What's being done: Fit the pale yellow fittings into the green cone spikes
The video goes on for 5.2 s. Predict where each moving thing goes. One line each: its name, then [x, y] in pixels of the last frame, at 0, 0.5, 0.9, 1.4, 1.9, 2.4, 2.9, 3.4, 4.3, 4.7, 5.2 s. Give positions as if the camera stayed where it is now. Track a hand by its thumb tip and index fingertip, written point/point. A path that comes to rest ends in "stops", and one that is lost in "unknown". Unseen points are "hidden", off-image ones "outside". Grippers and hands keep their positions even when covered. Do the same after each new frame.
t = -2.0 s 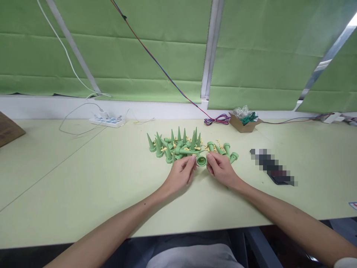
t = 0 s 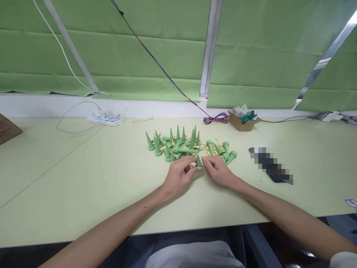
left hand: [201, 166]/[198, 169] [201, 164]/[198, 165] [203, 163]/[198, 166] [203, 163]/[196, 167] [201, 163]/[196, 167] [199, 162]/[196, 167] [197, 159]/[199, 170] [198, 161]/[197, 173] [199, 160]/[198, 172] [202, 163]/[198, 173] [201, 162]/[196, 173]
right hand: [202, 157]/[212, 169] [202, 160]/[211, 170] [203, 165]/[210, 173] [202, 167]/[209, 175] [202, 164]/[210, 173] [202, 161]/[211, 171] [195, 169]/[208, 175] [194, 171]/[206, 177] [193, 172]/[206, 178] [194, 174]/[204, 181] [194, 172]/[204, 180]

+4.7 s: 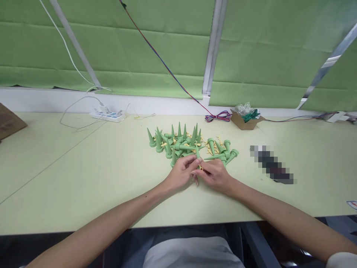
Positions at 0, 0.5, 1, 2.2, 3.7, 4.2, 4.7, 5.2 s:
green cone spike: [199, 158] [198, 158] [198, 159] [196, 162] [197, 165] [196, 163] [193, 164] [192, 166]
pale yellow valve fitting: [201, 167] [201, 167] [201, 168] [201, 159] [201, 161] [201, 160] [197, 161] [194, 163]
left hand: [202, 160]/[198, 170] [202, 160]/[197, 170] [197, 154]/[196, 170] [200, 154]/[194, 160] [201, 156]/[195, 161] [199, 154]/[194, 161] [194, 149]/[200, 156] [195, 150]/[200, 157]
right hand: [194, 170]/[204, 178] [194, 169]/[204, 178] [195, 168]/[205, 178] [205, 154]/[211, 169] [202, 154]/[207, 175] [202, 154]/[207, 175] [197, 164]/[207, 175] [194, 167]/[207, 176]

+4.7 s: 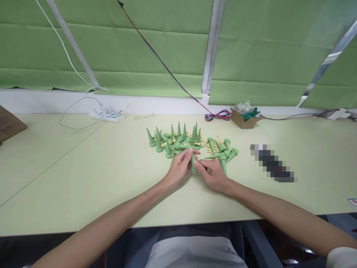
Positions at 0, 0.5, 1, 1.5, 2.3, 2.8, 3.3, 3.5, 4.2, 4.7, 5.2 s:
green cone spike: [193, 164] [192, 165] [194, 169] [194, 174] [199, 178] [197, 170] stops
pale yellow valve fitting: [196, 161] [193, 162] [200, 169] [199, 176] [205, 178] [202, 169] stops
left hand: [194, 148]/[200, 155] [195, 150]/[200, 156] [200, 157]/[196, 161] [201, 164]/[198, 155] [209, 190]/[204, 178] [205, 175]/[200, 171] [198, 161]/[199, 160] [196, 161]/[199, 158] [194, 160]/[198, 162] stops
right hand: [197, 163]/[207, 174] [194, 167]/[207, 176] [215, 142]/[217, 157] [211, 144]/[213, 158] [209, 147]/[208, 147] [212, 147]/[207, 147] [211, 149]/[208, 149] [211, 148]/[207, 148] [215, 145]/[209, 146] [214, 158]/[211, 158] [213, 158]/[213, 161]

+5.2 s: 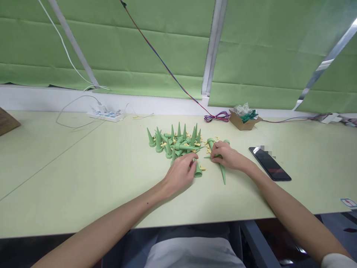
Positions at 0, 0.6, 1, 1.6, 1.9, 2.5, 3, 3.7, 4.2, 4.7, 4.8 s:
green cone spike: [198, 170] [198, 170] [198, 170] [198, 170] [198, 170] [198, 170] [198, 170] [198, 169] [198, 170] [198, 165] [196, 160]
pale yellow valve fitting: [203, 168] [203, 168] [203, 168] [203, 168] [203, 168] [203, 168] [203, 168] [203, 170] [204, 174] [205, 163] [202, 157]
small pale yellow screw fitting: [195, 159] [194, 160] [195, 160] [202, 159] [203, 159] [202, 157] [206, 148] stops
left hand: [195, 162]/[199, 163] [195, 162]/[199, 164] [196, 161]/[199, 163] [198, 158]/[198, 167] [199, 160]/[199, 167] [200, 159]/[200, 165] [198, 157]/[198, 163] [204, 170]/[202, 168] [205, 175]/[203, 175] [204, 171]/[204, 160] [201, 165]/[201, 154]
right hand: [213, 159]/[213, 162] [210, 149]/[209, 151] [205, 153]/[205, 157] [201, 159]/[202, 159] [201, 161]/[203, 160] [202, 159]/[202, 158] [208, 151]/[206, 152] [209, 150]/[208, 151] stops

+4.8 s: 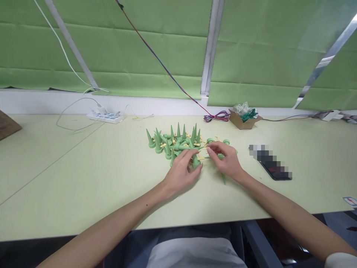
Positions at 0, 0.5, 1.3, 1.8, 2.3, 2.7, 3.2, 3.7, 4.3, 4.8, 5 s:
small pale yellow screw fitting: [207, 146] [206, 148] [201, 155] stops
right hand: [208, 150]/[207, 150] [208, 152]/[206, 153] [203, 157]/[199, 155] [202, 157]/[199, 156] [202, 157]/[200, 157] [202, 156]/[202, 159] [203, 155]/[209, 164] [203, 154]/[212, 166] [202, 158]/[201, 157] [203, 156]/[209, 165] [203, 154]/[209, 165]

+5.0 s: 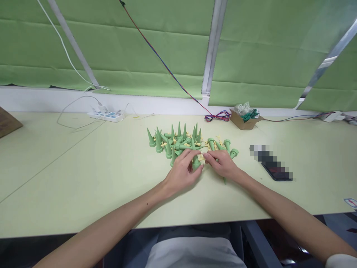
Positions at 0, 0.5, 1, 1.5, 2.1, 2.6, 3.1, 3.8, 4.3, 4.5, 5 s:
green cone spike: [196, 160] [194, 159] [196, 160] [196, 160] [195, 159] [196, 160] [194, 160] [196, 160] [193, 158] [193, 156] [191, 154]
left hand: [202, 166]/[203, 155] [200, 163]/[201, 154] [202, 165]/[203, 154] [201, 165]/[203, 154] [200, 164]/[201, 153] [202, 166]/[203, 155] [200, 163]/[201, 153] [202, 165]/[203, 154] [199, 162]/[199, 150] [200, 162]/[193, 138] [200, 157]/[199, 156]
right hand: [204, 154]/[210, 165] [203, 158]/[201, 159] [204, 155]/[210, 166] [206, 151]/[216, 163] [204, 157]/[204, 160] [205, 154]/[213, 165] [203, 158]/[201, 157] [203, 156]/[209, 165] [202, 157]/[201, 157] stops

